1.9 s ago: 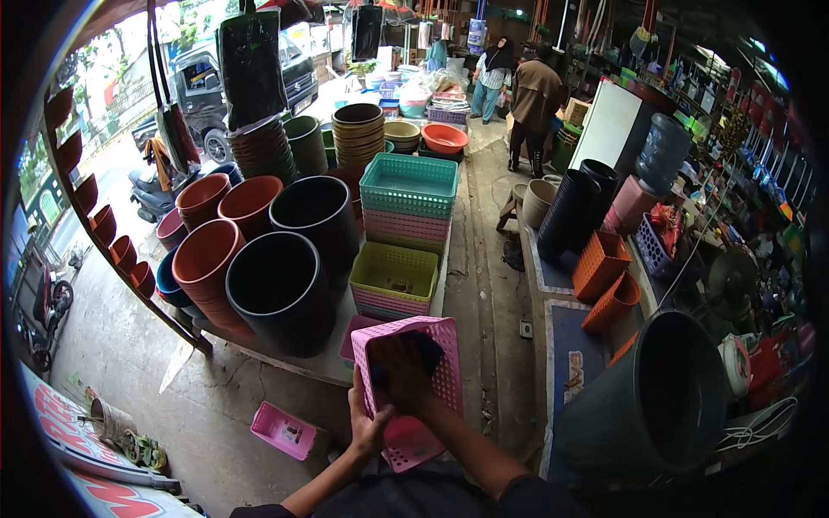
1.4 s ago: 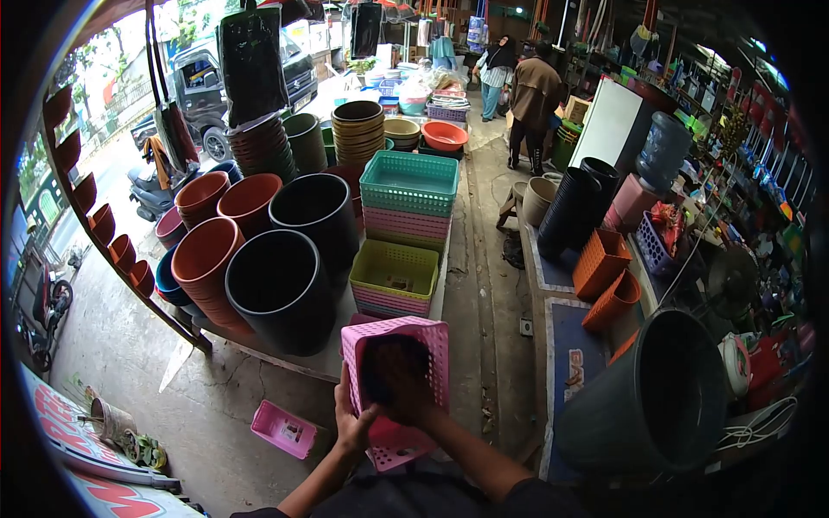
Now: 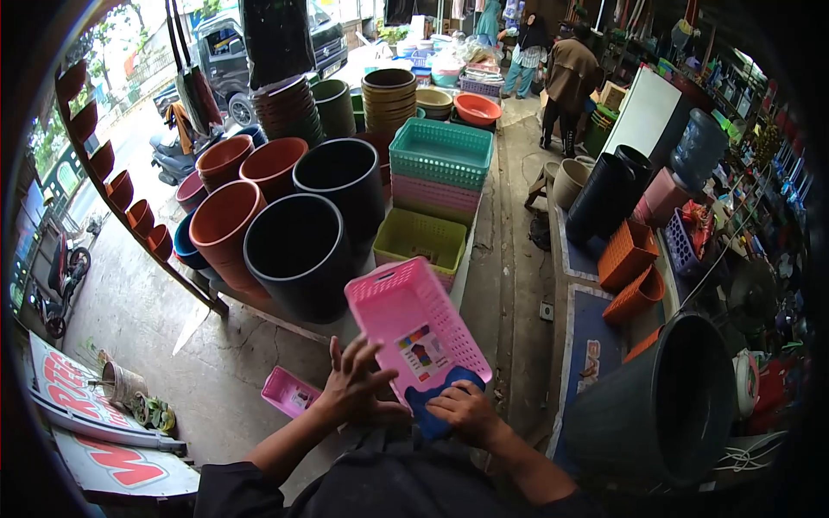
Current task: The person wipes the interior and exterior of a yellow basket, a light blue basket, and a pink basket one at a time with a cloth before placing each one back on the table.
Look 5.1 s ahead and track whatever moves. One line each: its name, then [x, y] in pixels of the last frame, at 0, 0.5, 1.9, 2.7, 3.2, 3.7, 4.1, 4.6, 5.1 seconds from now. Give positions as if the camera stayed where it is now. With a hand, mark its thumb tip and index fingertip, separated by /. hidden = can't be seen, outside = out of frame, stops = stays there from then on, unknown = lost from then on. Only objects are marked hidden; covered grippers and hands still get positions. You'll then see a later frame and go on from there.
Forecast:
pink perforated basket: [417, 334] [419, 360] [418, 362] [406, 325] [422, 370] [418, 371] [394, 334] [371, 341] [348, 358]
dark blue cloth: [440, 399] [478, 375] [440, 363] [500, 347] [484, 330] [427, 347] [421, 385] [463, 388] [412, 394]
left hand: [403, 409]/[398, 374] [420, 370]/[401, 370] [399, 325]/[415, 338] [357, 326]/[381, 317] [360, 339]/[386, 334] [358, 339]/[380, 329] [327, 325]/[350, 319] [355, 353]/[352, 344] [361, 403]/[367, 395]
right hand: [441, 417]/[429, 408] [457, 416]/[469, 364] [401, 402]/[401, 359] [469, 378]/[484, 340] [475, 329]/[456, 338] [404, 390]/[410, 337] [404, 430]/[402, 384] [473, 384]/[469, 382] [394, 382]/[410, 386]

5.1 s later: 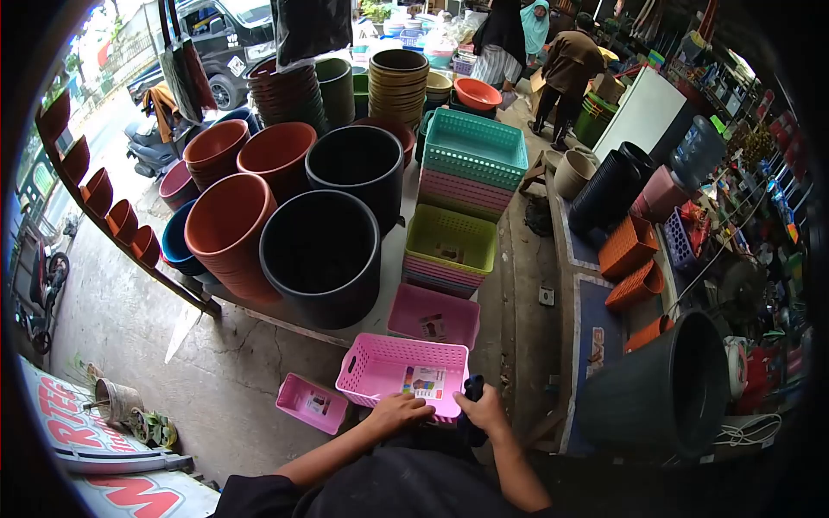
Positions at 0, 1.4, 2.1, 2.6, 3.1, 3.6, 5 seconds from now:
pink perforated basket: [403, 376] [437, 315] [421, 316] stops
pink perforated basket: [312, 403] [312, 403] [312, 403] [312, 403] [310, 404] [309, 406] [466, 336]
dark blue cloth: [473, 404] [487, 349] [492, 334] [418, 365] [344, 407] [337, 407] [479, 320]
left hand: [423, 420]/[429, 412] [388, 328]/[384, 314] [379, 340]/[376, 338] [330, 418]/[326, 421] [325, 429]/[318, 430] [323, 427]/[320, 430] [461, 375]/[419, 325]
right hand: [455, 394]/[468, 395] [479, 333]/[488, 338] [485, 327]/[497, 324] [413, 362]/[414, 358] [345, 413]/[344, 403] [335, 405]/[334, 394] [457, 355]/[470, 314]

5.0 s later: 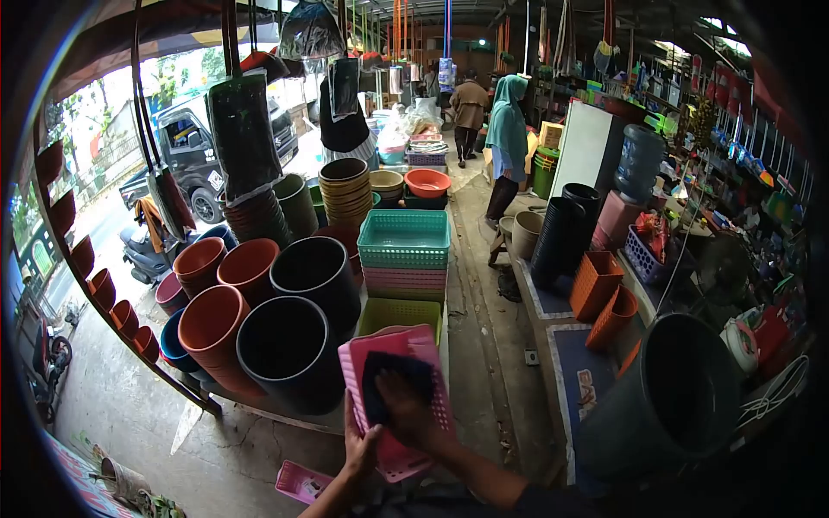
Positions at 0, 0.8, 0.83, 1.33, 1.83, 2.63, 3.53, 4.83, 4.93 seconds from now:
pink perforated basket: [396, 399] [427, 407] [426, 407] [402, 391] [388, 385] [397, 408] [391, 397] [449, 417] [460, 414]
dark blue cloth: [396, 382] [416, 371] [418, 370] [401, 412] [398, 436] [427, 365] [410, 441] [501, 389] [508, 384]
left hand: [379, 426]/[348, 391] [407, 434]/[377, 397] [406, 434]/[377, 398] [387, 418]/[357, 385] [382, 421]/[344, 392] [385, 421]/[361, 403] [380, 419]/[353, 397] [429, 396]/[416, 414] [433, 398]/[420, 416]
right hand: [383, 413]/[386, 377] [391, 408]/[395, 365] [393, 405]/[402, 361] [405, 449]/[387, 416] [384, 435]/[377, 441] [414, 399]/[418, 367] [418, 463]/[408, 454] [478, 417]/[491, 376] [492, 407]/[502, 373]

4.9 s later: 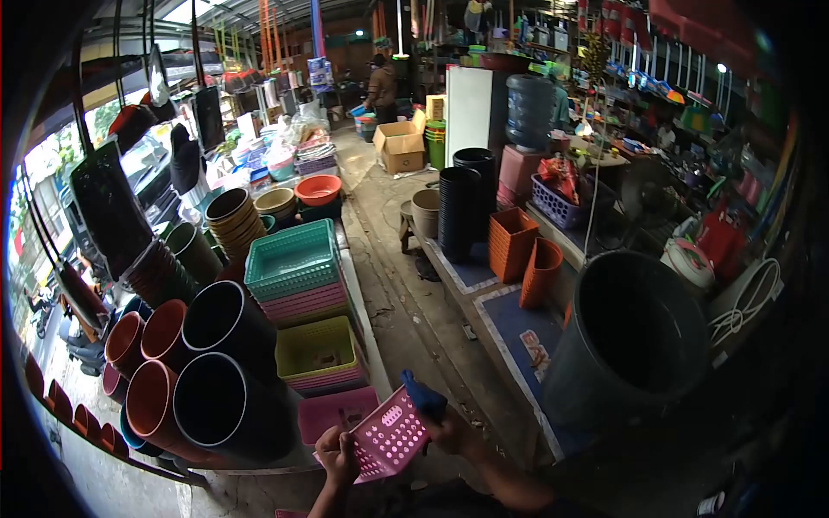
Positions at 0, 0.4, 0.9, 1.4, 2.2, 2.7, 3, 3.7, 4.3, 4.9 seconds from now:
pink perforated basket: [385, 436] [429, 414] [402, 432] [394, 428] [393, 459] [381, 433] [356, 405] [358, 410] [366, 435] [351, 421]
dark blue cloth: [422, 395] [413, 434] [453, 400] [453, 427] [403, 404] [389, 420] [384, 421] [434, 382] [369, 384] [436, 428]
left hand: [345, 432]/[345, 449] [375, 421]/[374, 439] [337, 422]/[361, 432] [321, 417]/[352, 408] [351, 409]/[369, 425] [343, 402]/[362, 404] [331, 404]/[352, 397] [295, 428]/[322, 410] [330, 432]/[336, 426] [379, 445]/[374, 435]
right hand: [412, 424]/[413, 385] [397, 477]/[386, 432] [459, 399]/[433, 400] [440, 418]/[421, 424] [384, 441]/[376, 398] [383, 457]/[359, 434] [385, 464]/[363, 436] [433, 401]/[419, 393] [362, 414]/[363, 381] [448, 402]/[438, 407]

